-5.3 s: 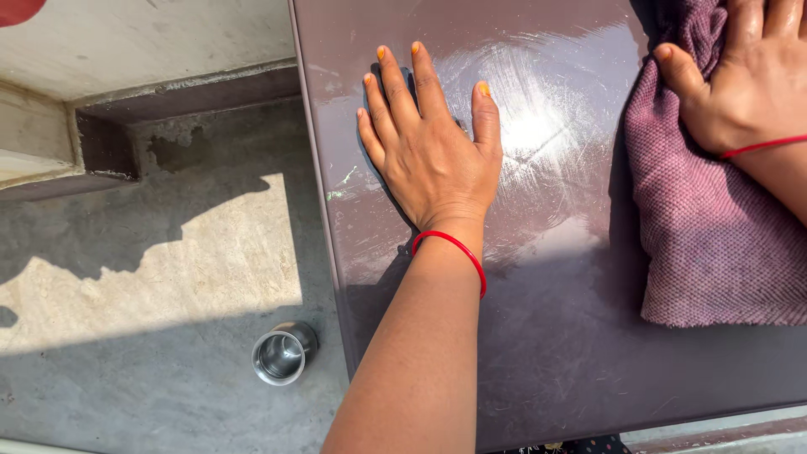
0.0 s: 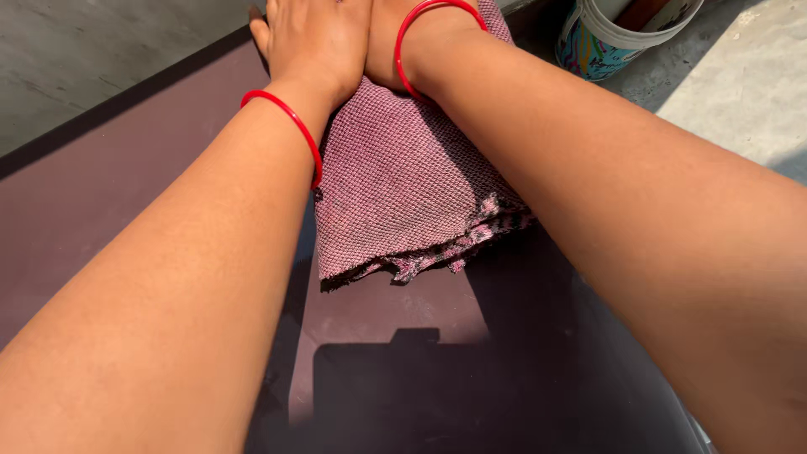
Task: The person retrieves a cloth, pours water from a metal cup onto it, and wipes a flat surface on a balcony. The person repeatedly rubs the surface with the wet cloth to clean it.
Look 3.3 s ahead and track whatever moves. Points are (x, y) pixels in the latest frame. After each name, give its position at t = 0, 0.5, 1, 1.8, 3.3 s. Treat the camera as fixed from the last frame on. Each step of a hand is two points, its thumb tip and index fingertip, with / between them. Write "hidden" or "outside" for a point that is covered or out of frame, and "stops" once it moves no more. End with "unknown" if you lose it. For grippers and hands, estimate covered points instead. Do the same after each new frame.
pink-purple woven cloth: (403, 170) (549, 218) (496, 112) (536, 137) (526, 158)
right hand: (346, 39)/(356, 24) (510, 238)/(578, 107) (449, 14)/outside (504, 36)/outside (441, 59)/outside

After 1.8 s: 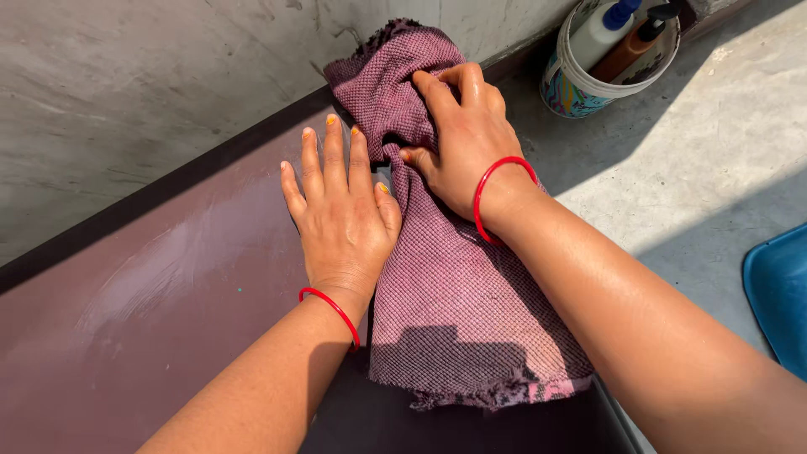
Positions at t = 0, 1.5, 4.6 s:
pink-purple woven cloth: (448, 246) (450, 256) (368, 347)
left hand: (377, 187)/(353, 131) (391, 182)/(333, 134) (20, 380)/outside
right hand: (409, 160)/(422, 77) (360, 178)/(362, 110) (287, 253)/(344, 194)

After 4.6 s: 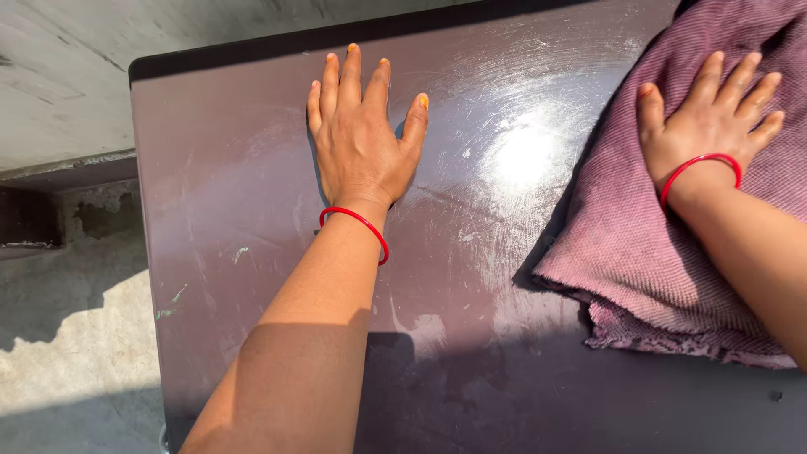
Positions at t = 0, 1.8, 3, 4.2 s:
pink-purple woven cloth: (656, 208) (444, 190) (349, 220) hidden
left hand: (416, 100)/(383, 65) (285, 199)/(219, 149) (228, 187)/(157, 156) (275, 189)/(187, 144)
right hand: (646, 90)/(723, 54) (398, 103)/(428, 89) (180, 132)/(195, 119) unknown

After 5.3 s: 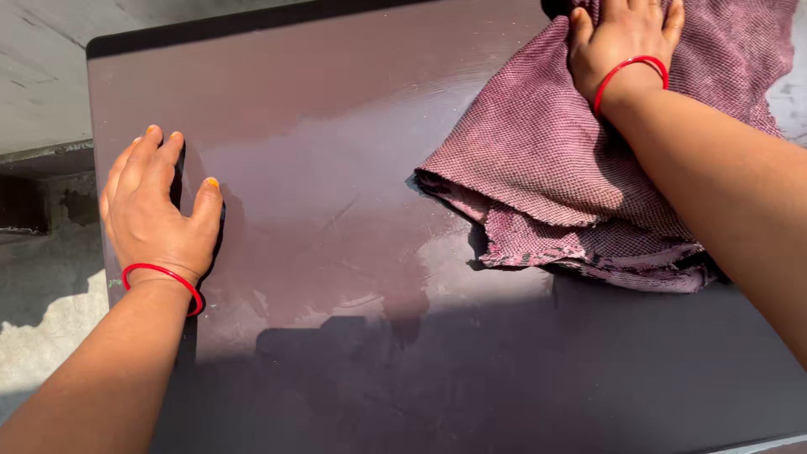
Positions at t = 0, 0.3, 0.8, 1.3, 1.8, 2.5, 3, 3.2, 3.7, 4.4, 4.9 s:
pink-purple woven cloth: hidden (674, 217) (625, 186) (752, 195) (744, 52) (731, 69) (695, 50) (755, 88) (784, 158) (356, 280) (454, 213)
left hand: (209, 184)/(174, 141) (202, 168)/(170, 130) (586, 48)/outside (641, 85)/(566, 11) (605, 81)/outside (615, 68)/outside (619, 77)/outside (619, 72)/outside (665, 41)/outside (208, 279)/(178, 241) (193, 286)/(162, 252)

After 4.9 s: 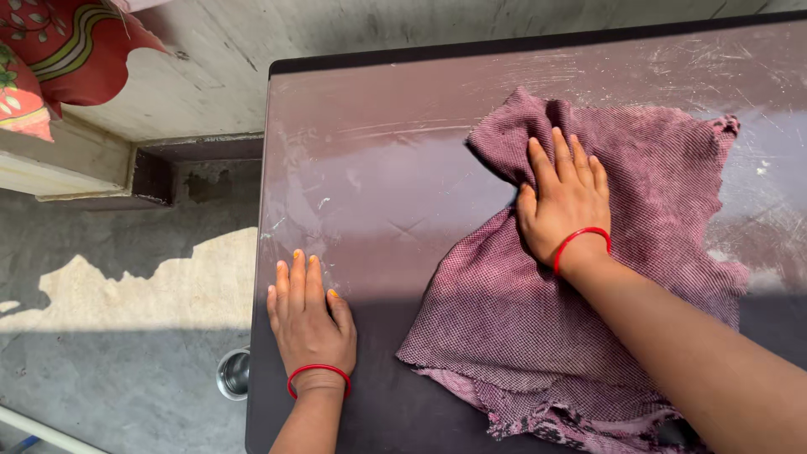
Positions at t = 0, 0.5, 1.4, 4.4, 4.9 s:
pink-purple woven cloth: (580, 277) (437, 315) (457, 307) (428, 348) (425, 351)
left hand: (332, 291)/(313, 257) (310, 296)/(282, 262) (338, 287)/(281, 251) (308, 333)/(261, 310) (325, 335)/(281, 304)
right hand: (521, 188)/(533, 139) (341, 336)/(319, 287) (351, 317)/(335, 262) (310, 350)/(303, 321) unknown

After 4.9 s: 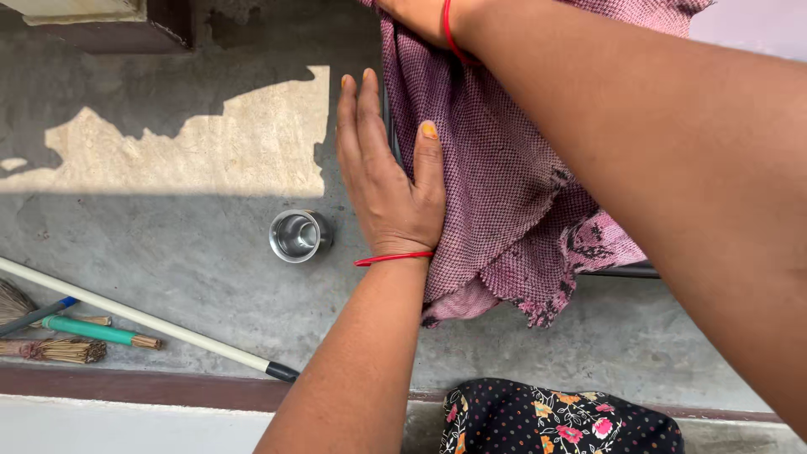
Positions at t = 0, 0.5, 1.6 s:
pink-purple woven cloth: (551, 163) (539, 171) (760, 189)
left hand: (428, 124)/(362, 73) (421, 112)/(352, 71) (544, 230)/(483, 197)

